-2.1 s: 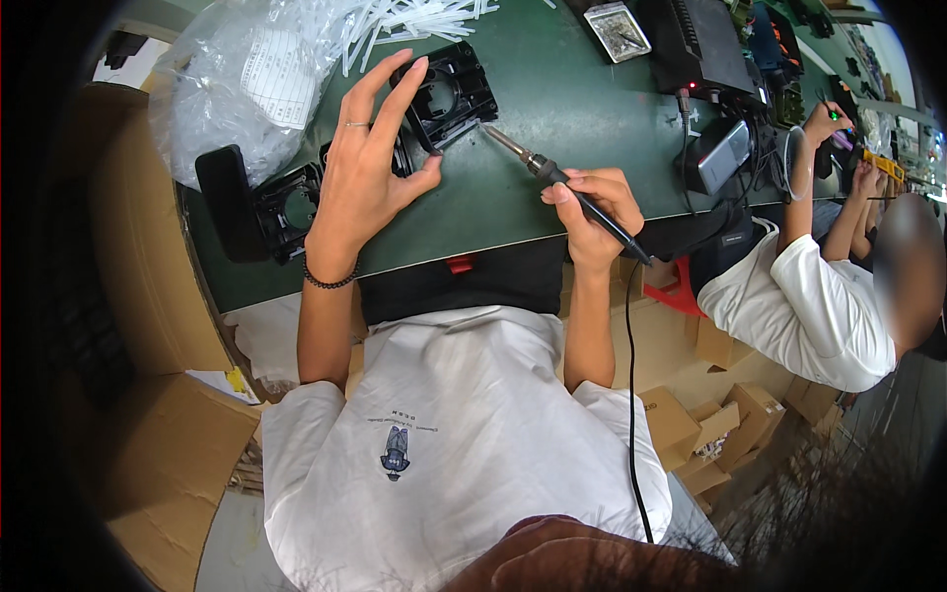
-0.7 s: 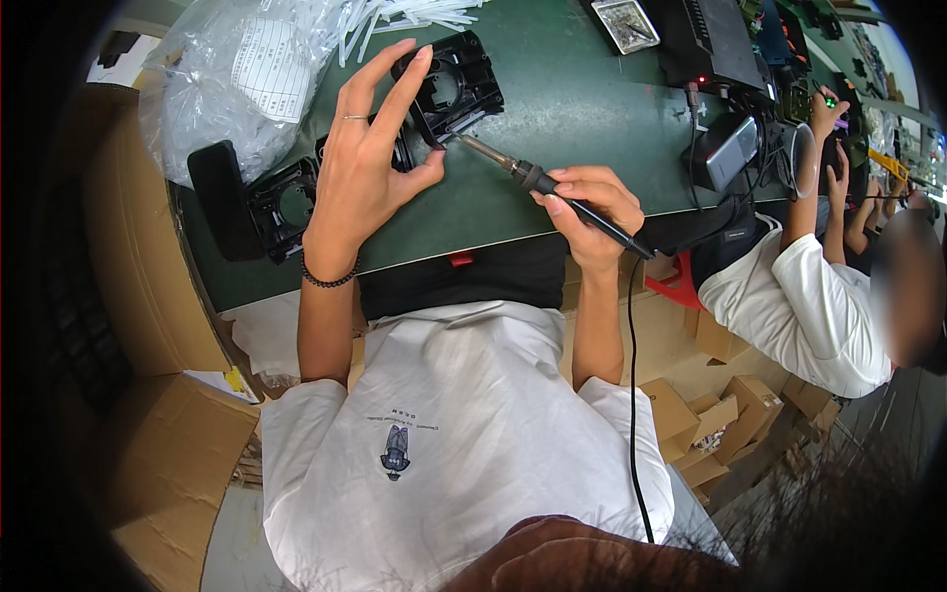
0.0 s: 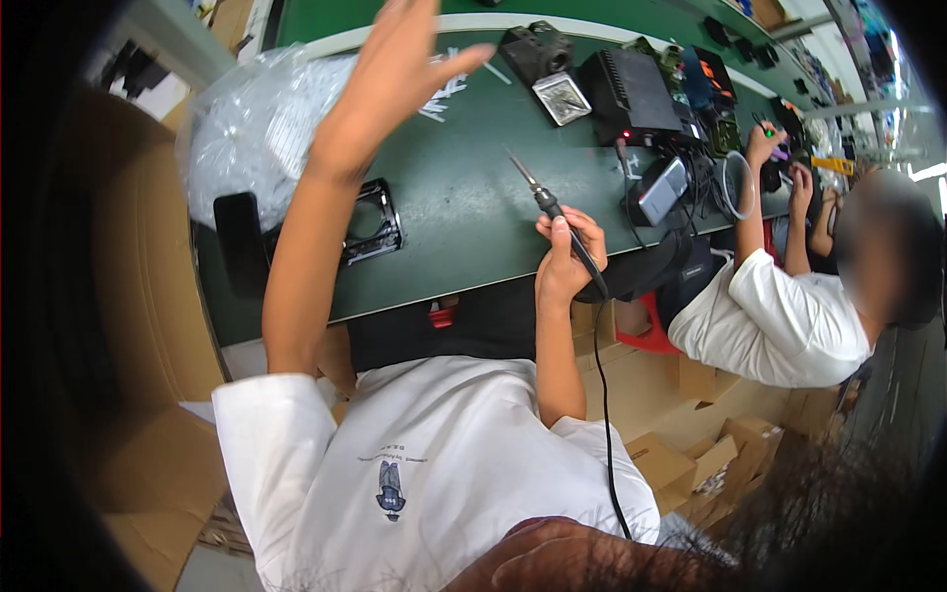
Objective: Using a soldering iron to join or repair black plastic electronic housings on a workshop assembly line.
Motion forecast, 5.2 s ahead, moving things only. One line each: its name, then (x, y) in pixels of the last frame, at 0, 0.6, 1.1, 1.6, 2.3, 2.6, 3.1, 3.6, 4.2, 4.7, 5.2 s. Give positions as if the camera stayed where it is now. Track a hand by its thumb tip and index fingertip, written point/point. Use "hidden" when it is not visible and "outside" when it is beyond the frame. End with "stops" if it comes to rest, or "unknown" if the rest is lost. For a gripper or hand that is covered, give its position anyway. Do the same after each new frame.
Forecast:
soldering iron: (559, 222) (513, 247) (491, 247) (489, 249) (479, 256) (520, 231) (524, 221) (474, 252) (460, 258) (454, 263) (449, 268)
black plastic housing: (368, 221) (375, 188) (379, 185) (379, 185) (378, 184) (377, 157) hidden hidden hidden hidden hidden
black plastic housing: (272, 246) (272, 246) (272, 246) (272, 246) (272, 246) (272, 246) (272, 246) (338, 230) (335, 217) stops
left hand: (475, 56)/outside (362, 235)/(348, 160) (369, 232)/(362, 161) (366, 232)/(360, 162) (368, 231)/(361, 156) (374, 185)/(358, 115) (320, 240)/(277, 192) (345, 274)/(304, 210) (343, 264)/(313, 201) stops
right hand: (559, 218)/(568, 213) (509, 243)/(524, 234) (470, 248)/(485, 242) (475, 248)/(485, 243) (462, 260)/(473, 248) (506, 240)/(518, 230) (517, 226)/(529, 218) (469, 255)/(484, 244) (446, 260)/(456, 250) (445, 272)/(453, 257) (441, 275)/(447, 262)

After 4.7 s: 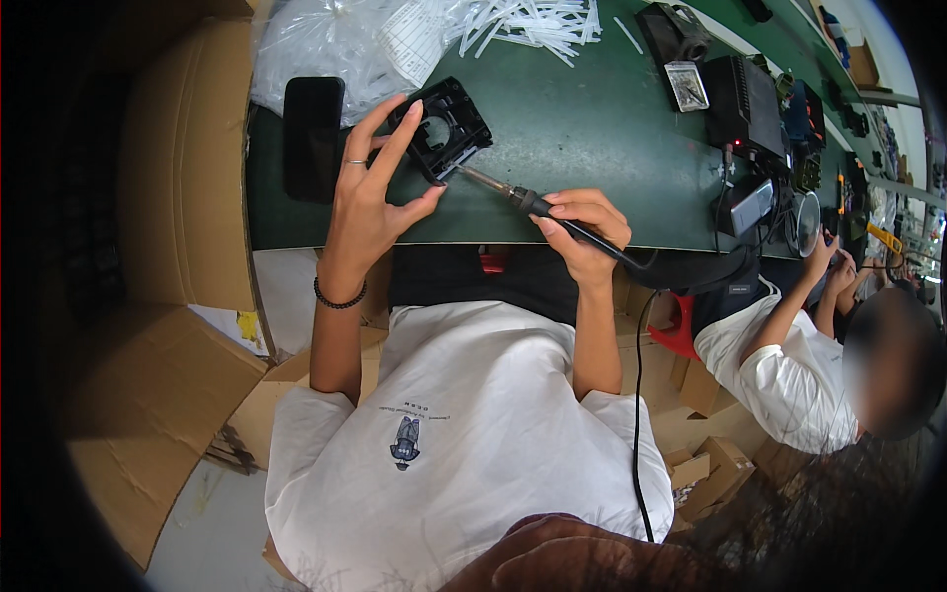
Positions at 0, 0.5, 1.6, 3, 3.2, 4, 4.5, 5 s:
soldering iron: (550, 213) (545, 218) (726, 95) hidden hidden hidden hidden hidden
black plastic housing: hidden hidden hidden hidden (84, 199) (380, 171) (390, 163) (397, 171)
black plastic housing: hidden hidden hidden hidden hidden (555, 196) (555, 183) (576, 179)
left hand: (427, 182)/(422, 103) (426, 182)/(423, 101) (417, 148)/(373, 80) unknown
right hand: (537, 220)/(552, 207) (533, 222)/(546, 210) (740, 94)/(728, 84) (513, 179)/(543, 126) (484, 192)/(545, 102) (612, 205)/(667, 147) (546, 226)/(538, 146) (577, 232)/(628, 149)

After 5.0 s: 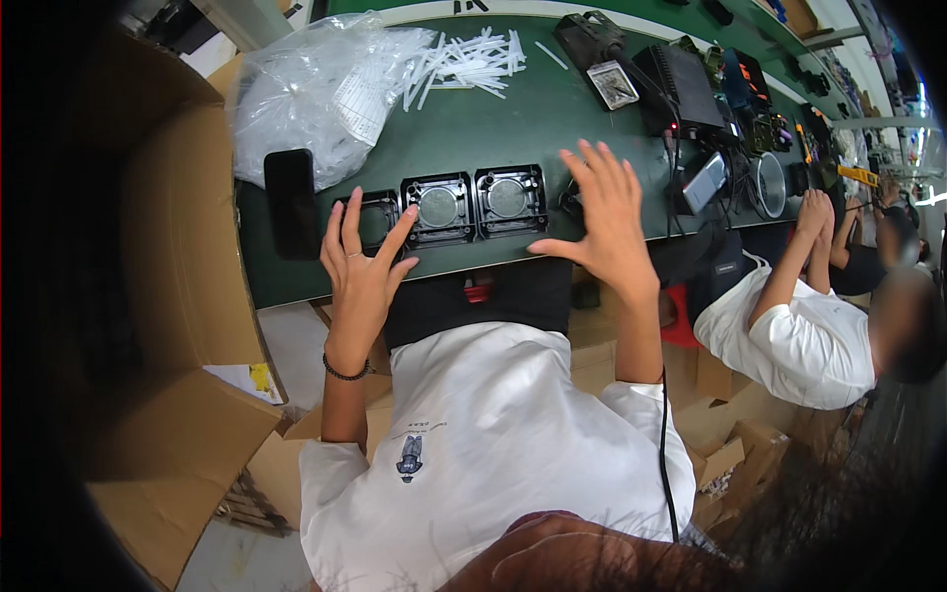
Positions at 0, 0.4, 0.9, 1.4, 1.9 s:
black plastic housing: (370, 222) (378, 217) (393, 219) stops
black plastic housing: (574, 198) (578, 192) (590, 187) stops
white plastic strip: hidden hidden hidden (466, 186) (399, 249)
left hand: (408, 260)/(413, 213) (418, 255)/(424, 209) (427, 261)/(394, 204) (411, 241)/(393, 206) (386, 261)/(382, 249)
right hand: (537, 245)/(565, 160) (582, 225)/(568, 160) (493, 100)/(495, 84) (451, 200)/(445, 186) (431, 255)/(410, 241)

